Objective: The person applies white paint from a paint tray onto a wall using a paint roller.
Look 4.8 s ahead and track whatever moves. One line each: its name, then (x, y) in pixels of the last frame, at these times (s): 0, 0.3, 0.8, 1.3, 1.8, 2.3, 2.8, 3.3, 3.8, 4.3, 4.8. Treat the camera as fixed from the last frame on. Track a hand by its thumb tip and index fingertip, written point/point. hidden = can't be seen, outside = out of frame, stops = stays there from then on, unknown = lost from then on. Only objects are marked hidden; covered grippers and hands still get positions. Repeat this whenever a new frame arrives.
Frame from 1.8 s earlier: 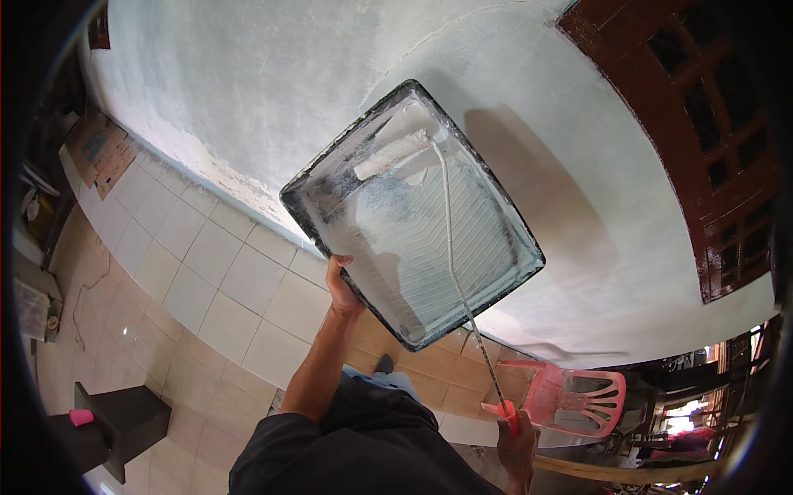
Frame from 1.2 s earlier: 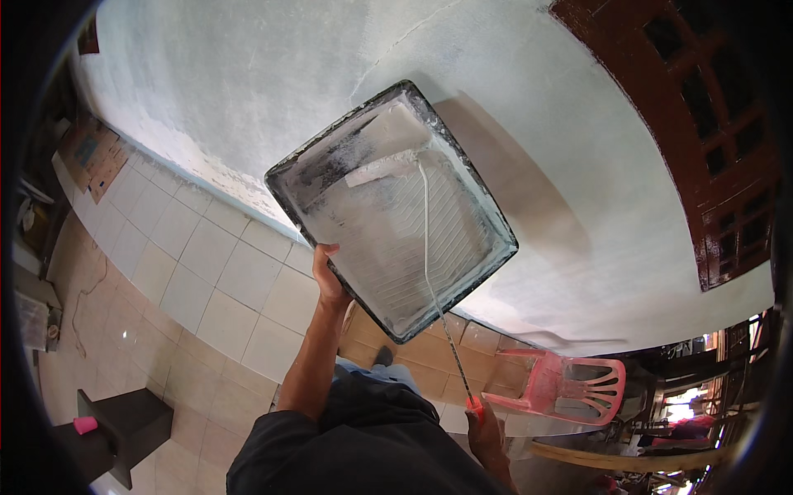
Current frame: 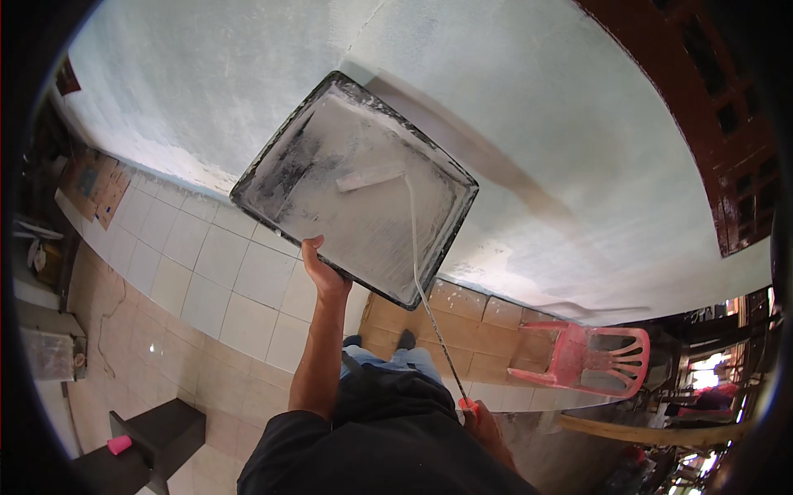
black paint tray: (357, 192) (357, 197) (342, 211) (335, 214) (306, 210) (312, 215) (312, 215) (309, 214) stops
paint roller with orange handle: (418, 282) (416, 286) (480, 253) (473, 188) (451, 219) (471, 183) (461, 201) (475, 165) (490, 138) (493, 135) (501, 120)
left hand: (317, 237)/(328, 224) (307, 236)/(318, 219) (285, 239)/(300, 225) (281, 242)/(292, 224) (252, 232)/(265, 220) (261, 237)/(269, 221) (264, 236)/(270, 220) (260, 241)/(268, 223) (263, 243)/(271, 224) (262, 246)/(270, 225) (254, 246)/(265, 226)
right hand: (465, 408)/(468, 410) (466, 418)/(463, 415) (460, 375)/(459, 378) (445, 318)/(452, 317) (431, 326)/(432, 326) (443, 287)/(446, 288) (438, 289)/(442, 288) (449, 267)/(454, 267) (460, 251)/(465, 254) (460, 241)/(463, 244) (466, 224)/(468, 228)

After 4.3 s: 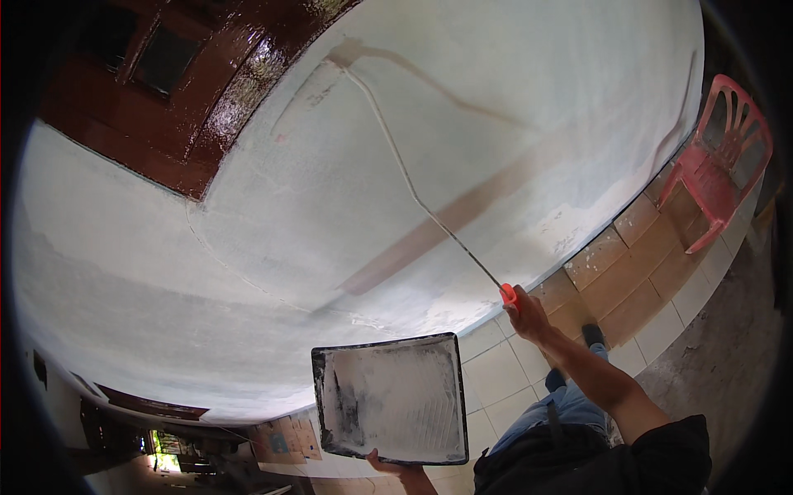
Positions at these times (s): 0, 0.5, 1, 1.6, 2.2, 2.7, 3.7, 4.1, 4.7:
paint roller with orange handle: (416, 198) (402, 184) (405, 187) (409, 191) (440, 229) (429, 236) (444, 240) (470, 269) (464, 278)
left hand: (375, 452)/(377, 427) (374, 452)/(378, 427) (372, 451)/(378, 428) (372, 454)/(373, 434) (367, 458)/(365, 437) (364, 454)/(357, 448) (362, 455)/(367, 432) stops
right hand: (501, 305)/(510, 296) (488, 292)/(499, 283) unknown

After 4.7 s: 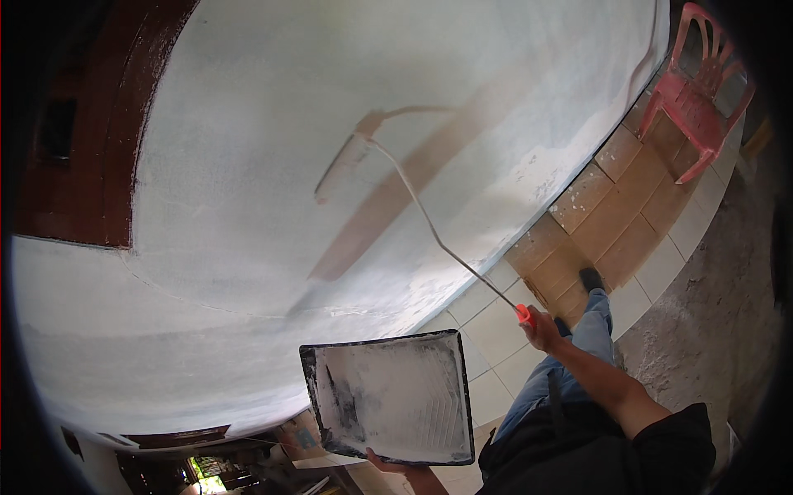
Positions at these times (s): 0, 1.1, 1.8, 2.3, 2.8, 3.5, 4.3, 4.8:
paint roller with orange handle: (440, 244) (404, 209) (441, 227) (366, 171) (375, 167) (451, 220) (433, 220) (444, 232)
right hand: (516, 323)/(523, 313) (499, 302)/(507, 293) (516, 316)/(523, 310) (482, 277)/(490, 270) (485, 283)/(492, 275) (528, 313)/(533, 306) (526, 321)/(533, 314) (532, 330)/(540, 323)

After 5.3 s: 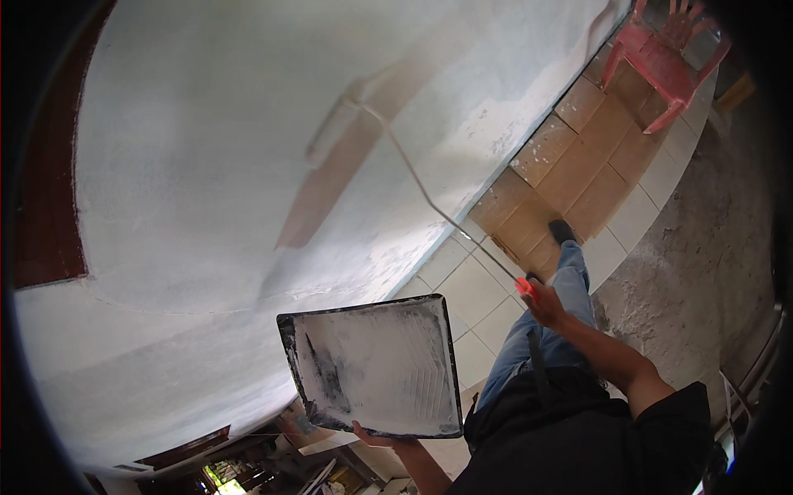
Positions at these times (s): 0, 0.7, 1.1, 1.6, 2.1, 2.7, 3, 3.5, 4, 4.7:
black paint tray: (372, 368) (373, 360) (372, 359) (371, 357) (372, 359) (372, 360) (373, 361) (379, 360) (394, 348) (387, 334)
paint roller with orange handle: (430, 202) (430, 185) (453, 184) (404, 161) (443, 176) (444, 178) (456, 194) (467, 205) (444, 193) (521, 165)
left hand: (356, 425)/(361, 398) (354, 421)/(360, 394) (351, 417)/(357, 391) (350, 416)/(356, 389) (354, 420)/(356, 394) (354, 420)/(358, 393) (355, 419)/(360, 389) (354, 416)/(360, 389) (362, 414)/(362, 392) (385, 393)/(386, 368)
right hand: (519, 293)/(526, 287) (520, 287)/(525, 280) (532, 270)/(532, 256) (516, 250)/(518, 239) (531, 261)/(532, 248) (527, 261)/(530, 249) (536, 281)/(542, 271) (536, 281)/(540, 270) (529, 281)/(534, 268) (633, 286)/(627, 288)

